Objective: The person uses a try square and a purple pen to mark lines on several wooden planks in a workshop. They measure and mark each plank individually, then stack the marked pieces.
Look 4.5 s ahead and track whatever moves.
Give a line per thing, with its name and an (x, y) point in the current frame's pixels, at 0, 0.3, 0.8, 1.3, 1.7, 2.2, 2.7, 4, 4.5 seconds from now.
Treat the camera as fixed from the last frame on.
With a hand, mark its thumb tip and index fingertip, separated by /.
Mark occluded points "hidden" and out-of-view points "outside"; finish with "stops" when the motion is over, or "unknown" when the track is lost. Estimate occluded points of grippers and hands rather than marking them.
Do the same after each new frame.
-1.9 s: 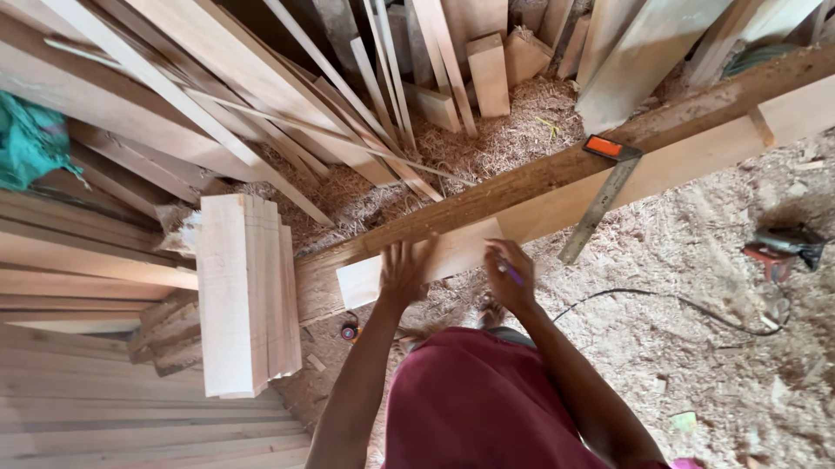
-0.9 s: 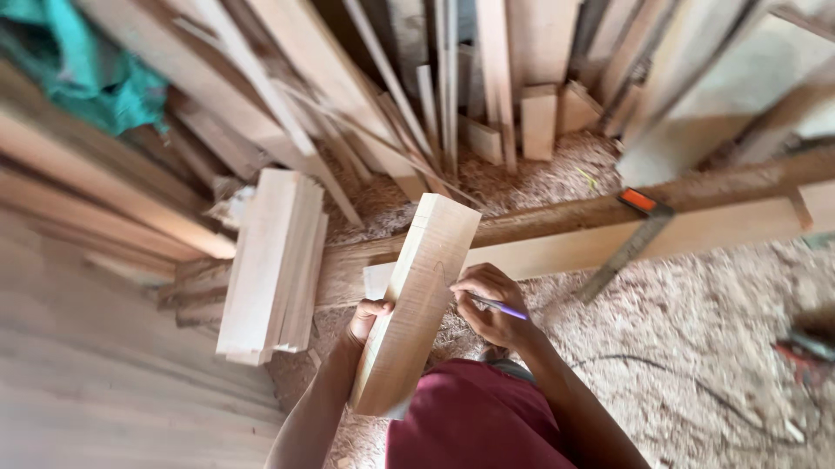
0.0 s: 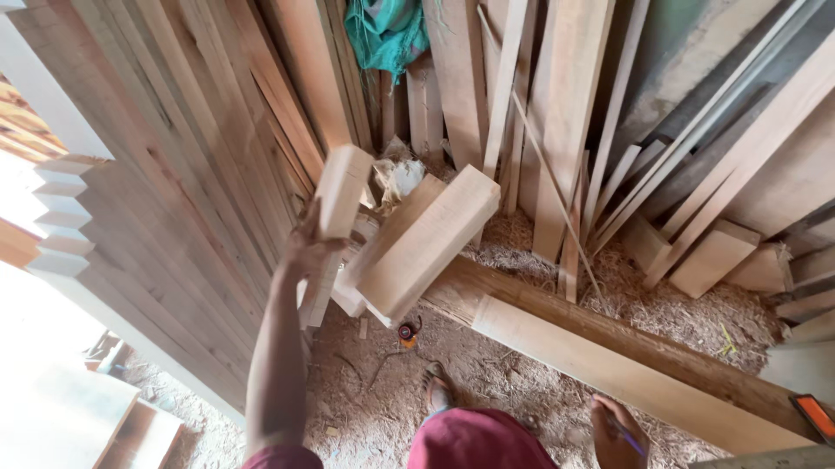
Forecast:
purple pen: (626, 436) (590, 412) (570, 432) outside outside outside outside outside outside
short pale plank with pen lines: (333, 228) (393, 217) (386, 217) (456, 201) hidden hidden hidden hidden hidden
left hand: (350, 248)/(319, 192) (393, 238)/(374, 197) (377, 227)/(372, 220) (422, 245)/(428, 227) outside outside outside outside unknown
right hand: (595, 404)/(598, 395) (564, 390)/(568, 380) (557, 414)/(557, 405) outside outside outside outside outside outside

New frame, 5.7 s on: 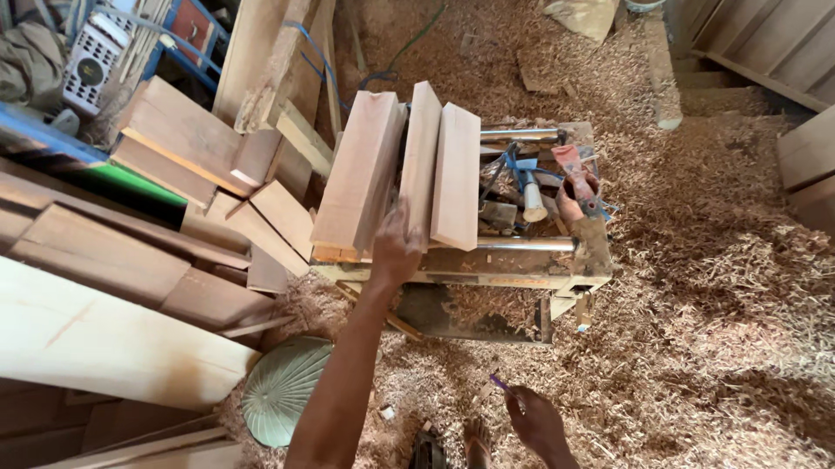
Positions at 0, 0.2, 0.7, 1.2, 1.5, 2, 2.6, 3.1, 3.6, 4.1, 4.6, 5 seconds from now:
short pale wooden plank: (419, 163) (424, 157) (436, 165) (436, 165) (436, 165) (436, 165) (436, 165) (436, 165) (436, 165) hidden hidden hidden
short tan wooden plank: (391, 172) (391, 172) (391, 172) (391, 172) (391, 172) (391, 172) (387, 183) (384, 215) (356, 372) outside outside outside
short pinkish wooden plank: (385, 172) (385, 172) (385, 172) (385, 172) (385, 172) (385, 172) (380, 177) (375, 210) (340, 379) outside outside outside
short plank with a dark crack: (378, 171) (378, 171) (378, 171) (378, 171) (378, 171) (378, 171) (374, 171) (367, 205) (321, 387) outside outside outside
short plank with a knot at one end: (354, 169) (354, 169) (354, 169) (356, 164) (353, 166) (350, 171) (355, 159) (346, 197) (358, 384) outside outside outside
left hand: (416, 227)/(399, 192) (422, 231)/(411, 197) (357, 198)/(359, 195) (369, 224)/(312, 191) (363, 229)/(320, 214) (314, 227)/(321, 227) (329, 202)/(339, 204) (334, 262)/(341, 275) outside/(317, 462) outside outside outside
right hand: (509, 398)/(507, 394) (504, 397)/(503, 392) (521, 403)/(521, 394) (523, 400)/(524, 394) (512, 407)/(512, 401) (523, 400)/(525, 394) (508, 399)/(507, 395) (502, 390)/(502, 383) (394, 339)/(386, 340) outside outside outside

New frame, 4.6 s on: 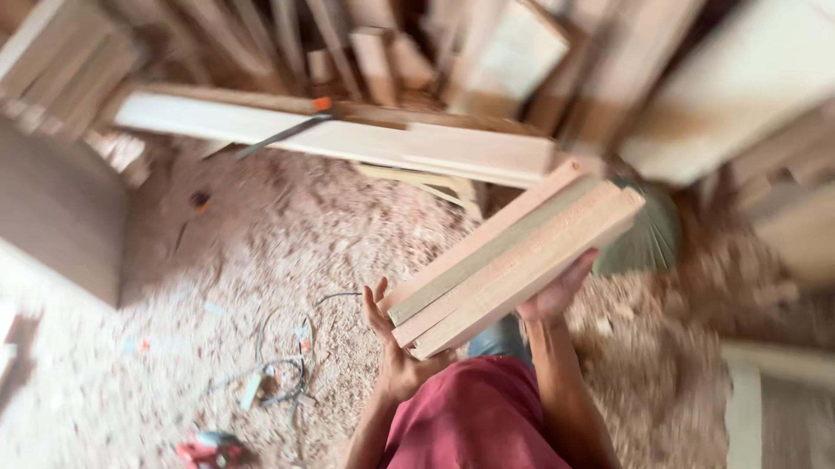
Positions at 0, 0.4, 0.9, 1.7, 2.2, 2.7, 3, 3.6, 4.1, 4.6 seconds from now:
purple pen: hidden hidden hidden (280, 77) (228, 78) (99, 90) (58, 122) (176, 124) (230, 127) (154, 128)
short tan wooden plank: (528, 278) (390, 221) (304, 102) (184, 108) (29, 69) outside outside (68, 67) (61, 51) (61, 51)
short pinkish wooden plank: (509, 263) (361, 203) (273, 88) (145, 106) outside outside outside outside outside outside
short plank with a dark crack: (493, 251) (361, 202) (284, 108) (160, 139) (9, 104) outside outside (1, 151) (6, 148) (10, 91)
short plank with a knot at one end: (480, 236) (355, 196) (280, 111) (146, 138) (0, 116) outside outside outside outside outside
left hand: (454, 355)/(386, 285) (290, 308)/(286, 276) (260, 196)/(284, 194) (137, 130)/(176, 129) (37, 95)/(53, 75) (14, 80)/(22, 57) (18, 98)/(30, 75) (21, 143)/(39, 127) (23, 139)/(43, 124) (11, 94)/(55, 76)
right hand: (595, 260)/(561, 217) (453, 200)/(435, 173) (338, 66)/(325, 76) (276, 89)/(273, 100) (220, 91)/(220, 99) (84, 99)/(101, 104) (34, 146)/(61, 123) (176, 137)/(175, 119) (219, 127)/(220, 133) (134, 129)/(142, 147)

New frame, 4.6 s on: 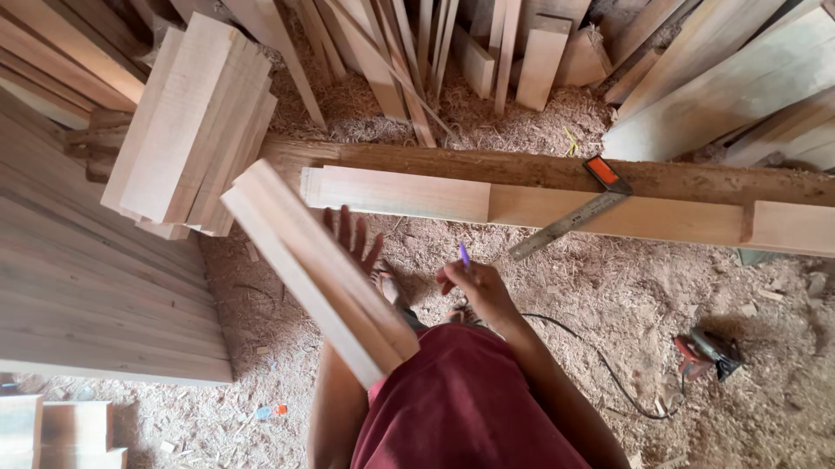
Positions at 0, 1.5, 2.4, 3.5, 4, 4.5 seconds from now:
purple pen: (466, 259) (495, 236) (439, 305) hidden (521, 218) (501, 207)
short pinkish wooden plank: (337, 258) (426, 239) (394, 208) stops
short plank with a dark crack: (320, 274) (287, 334) (317, 293) (448, 209) (478, 223) (442, 184)
short plank with a knot at one end: (300, 287) (275, 356) (300, 313) (302, 299) (315, 300) (286, 324)
left hand: (290, 263)/(324, 213) (244, 360)/(257, 303) (273, 305)/(289, 272) (254, 300)/(278, 265) (266, 303)/(296, 262) (236, 332)/(262, 290)
right hand: (451, 270)/(441, 281) (476, 270)/(469, 260) (444, 320)/(444, 319) (504, 236)/(450, 245) (494, 243)/(488, 237) (475, 191)/(459, 189)

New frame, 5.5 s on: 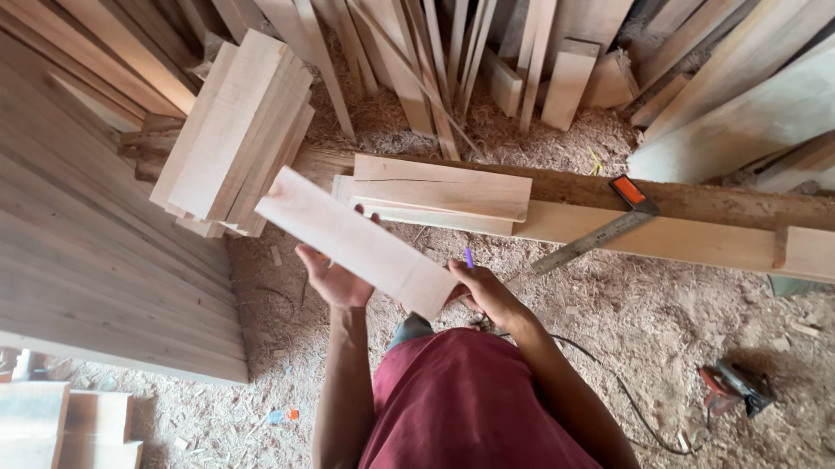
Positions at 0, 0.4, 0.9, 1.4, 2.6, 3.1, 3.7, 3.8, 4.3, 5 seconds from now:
purple pen: (470, 261) (508, 254) (529, 260) (556, 246) (556, 194) (561, 209) (591, 218) (564, 209) (547, 228) (572, 209)
short plank with a knot at one end: (356, 242) (382, 237) (426, 234) (436, 224) (443, 185) (454, 187) (465, 187) (449, 185) (432, 225) (456, 179)
left hand: (296, 251)/(331, 206) (346, 231)/(371, 202) (383, 230)/(386, 215) (395, 232)/(394, 218) (331, 187)/(335, 181) (385, 211)/(375, 189) (406, 211)/(397, 185) (382, 205)/(375, 184) (366, 244)/(359, 227) (382, 195)/(363, 166)
right hand: (457, 262)/(444, 290) (481, 270)/(468, 267) (512, 266)/(502, 280) (546, 237)/(524, 263) (546, 217)/(556, 182) (539, 207)/(542, 209) (559, 206)/(562, 205) (529, 201)/(533, 202) (514, 240)/(518, 241) (536, 209)/(541, 207)

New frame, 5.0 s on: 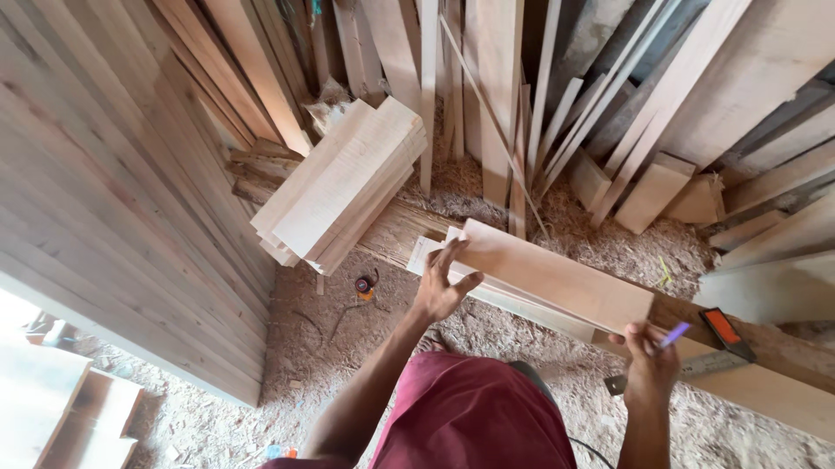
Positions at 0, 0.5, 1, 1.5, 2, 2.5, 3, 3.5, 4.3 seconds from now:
purple pen: (671, 337) (621, 334) (623, 333) (615, 334) (609, 333) (609, 338) (603, 336) (601, 330) (593, 332)
short plank with a knot at one end: (553, 276) (530, 274) stops
left hand: (478, 276)/(462, 240) (453, 278)/(441, 248) (450, 269)/(436, 246) (444, 265)/(437, 247) (446, 265)/(435, 248) (453, 279)/(432, 256) (449, 272)/(435, 254) (450, 270)/(439, 258) (448, 269)/(438, 262)
right hand: (630, 326)/(633, 323) (608, 336)/(604, 332) (614, 327)/(619, 320) (609, 327)/(617, 324) (611, 335)/(619, 325) (595, 330)/(606, 324) (598, 330)/(608, 325) (594, 329)/(605, 325) (598, 337)/(613, 328)

